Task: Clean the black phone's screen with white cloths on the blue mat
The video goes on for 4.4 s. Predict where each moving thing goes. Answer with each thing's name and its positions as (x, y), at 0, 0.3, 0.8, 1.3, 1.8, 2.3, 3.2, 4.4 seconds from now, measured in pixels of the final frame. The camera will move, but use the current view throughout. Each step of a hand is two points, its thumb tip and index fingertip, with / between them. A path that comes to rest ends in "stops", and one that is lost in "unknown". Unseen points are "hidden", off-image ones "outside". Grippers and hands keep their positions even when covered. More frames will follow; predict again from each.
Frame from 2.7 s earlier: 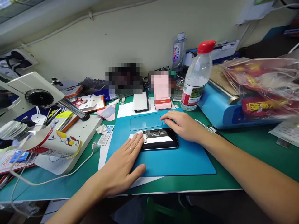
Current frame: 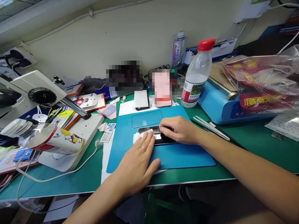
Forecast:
white cleaning cloth: (141, 136) (160, 130) (161, 126) (136, 133) (132, 134) (154, 131) (125, 139) (140, 128)
left hand: (161, 161)/(158, 137) (192, 158)/(186, 144) (183, 146)/(184, 141) (152, 154)/(150, 132) (156, 154)/(148, 131) (180, 154)/(170, 129) (140, 160)/(142, 138) (157, 147)/(155, 127)
right hand: (161, 128)/(162, 133) (164, 136)/(173, 140) (165, 142)/(175, 145) (163, 142)/(175, 145) (184, 119)/(197, 126) (189, 122)/(195, 127) (165, 143)/(164, 125) (175, 122)/(167, 116)

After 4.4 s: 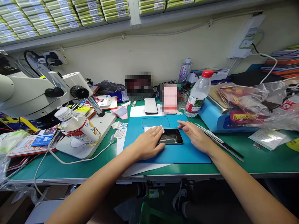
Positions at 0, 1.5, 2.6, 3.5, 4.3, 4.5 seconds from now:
white cleaning cloth: (152, 129) (144, 133) (158, 128) (162, 131) (161, 129) (170, 126)
left hand: (166, 144)/(164, 130) (163, 155)/(159, 135) (181, 149)/(173, 133) (183, 153)/(176, 135) (188, 158)/(176, 134) (202, 149)/(185, 129)
right hand: (183, 126)/(175, 122) (174, 142)/(170, 125) (175, 144)/(172, 120) (175, 143)/(171, 121) (189, 132)/(174, 118) (196, 128)/(177, 117)

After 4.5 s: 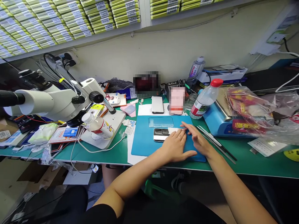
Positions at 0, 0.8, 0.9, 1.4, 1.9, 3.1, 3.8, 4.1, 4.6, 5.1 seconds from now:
white cleaning cloth: (174, 131) (155, 138) (162, 136) (167, 136) (145, 132) (140, 132) stops
clear glass screen protector: (161, 122) (161, 122) (161, 122) (161, 122) (160, 121) (173, 133) (163, 151) (163, 153) (168, 141) (171, 135)
left hand: (199, 153)/(188, 132) (174, 161)/(167, 140) (184, 162)/(176, 140) (173, 145)/(176, 140) (142, 133)/(145, 133) (174, 137)/(176, 126) (157, 133)/(171, 161) (155, 138)/(173, 164) (163, 146)/(172, 145) (167, 147)/(172, 139)
right hand: (196, 136)/(181, 122) (193, 133)/(180, 122) (193, 133)/(180, 122) (191, 131)/(180, 122) (164, 125)/(161, 115) (179, 142)/(183, 122) (182, 152)/(171, 137) (182, 156)/(171, 145) (187, 158)/(185, 134) (183, 145)/(179, 128)

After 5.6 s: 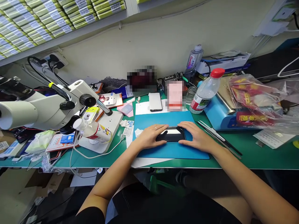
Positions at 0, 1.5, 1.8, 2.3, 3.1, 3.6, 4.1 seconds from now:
left hand: (166, 142)/(169, 126) (166, 142)/(168, 125) (167, 141)/(168, 125) (167, 141)/(169, 125) (160, 143)/(160, 121) (157, 140)/(157, 124) (158, 140)/(158, 125)

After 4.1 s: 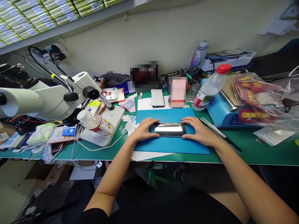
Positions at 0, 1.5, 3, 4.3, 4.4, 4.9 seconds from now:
white cleaning cloth: hidden hidden (164, 131) (182, 131) (184, 129) (170, 127)
left hand: (160, 135)/(161, 121) (154, 130)/(152, 118) (162, 130)/(162, 132) (178, 129)/(178, 131) (180, 127)/(180, 128) (167, 127)/(165, 128)
right hand: (181, 136)/(180, 123) (183, 137)/(181, 120) (182, 137)/(183, 114) (203, 127)/(187, 112) (203, 128)/(187, 113) (201, 127)/(184, 116)

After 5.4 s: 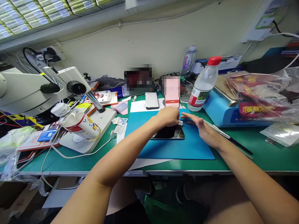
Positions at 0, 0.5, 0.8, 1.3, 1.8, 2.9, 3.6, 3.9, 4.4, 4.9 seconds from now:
white cleaning cloth: (180, 123) (164, 128) (167, 129) (160, 128) (168, 126) (180, 133) (155, 133) (162, 140) (152, 138) (179, 136)
left hand: (175, 122)/(175, 122) (160, 125)/(158, 128) (170, 136)/(166, 132) (157, 133)/(158, 132) (167, 129)/(163, 131) (178, 139)/(176, 138) (156, 136)/(154, 138) (163, 140)/(157, 139) (154, 138)/(146, 138) (178, 137)/(173, 134)
right hand: (202, 119)/(180, 113) (202, 118)/(179, 115) (199, 120)/(178, 116) (200, 121)/(178, 117) (198, 122)/(178, 117) (184, 125)/(177, 123) (188, 135)/(177, 121) (186, 134)/(176, 120) (183, 130)/(176, 120) (185, 125)/(176, 120)

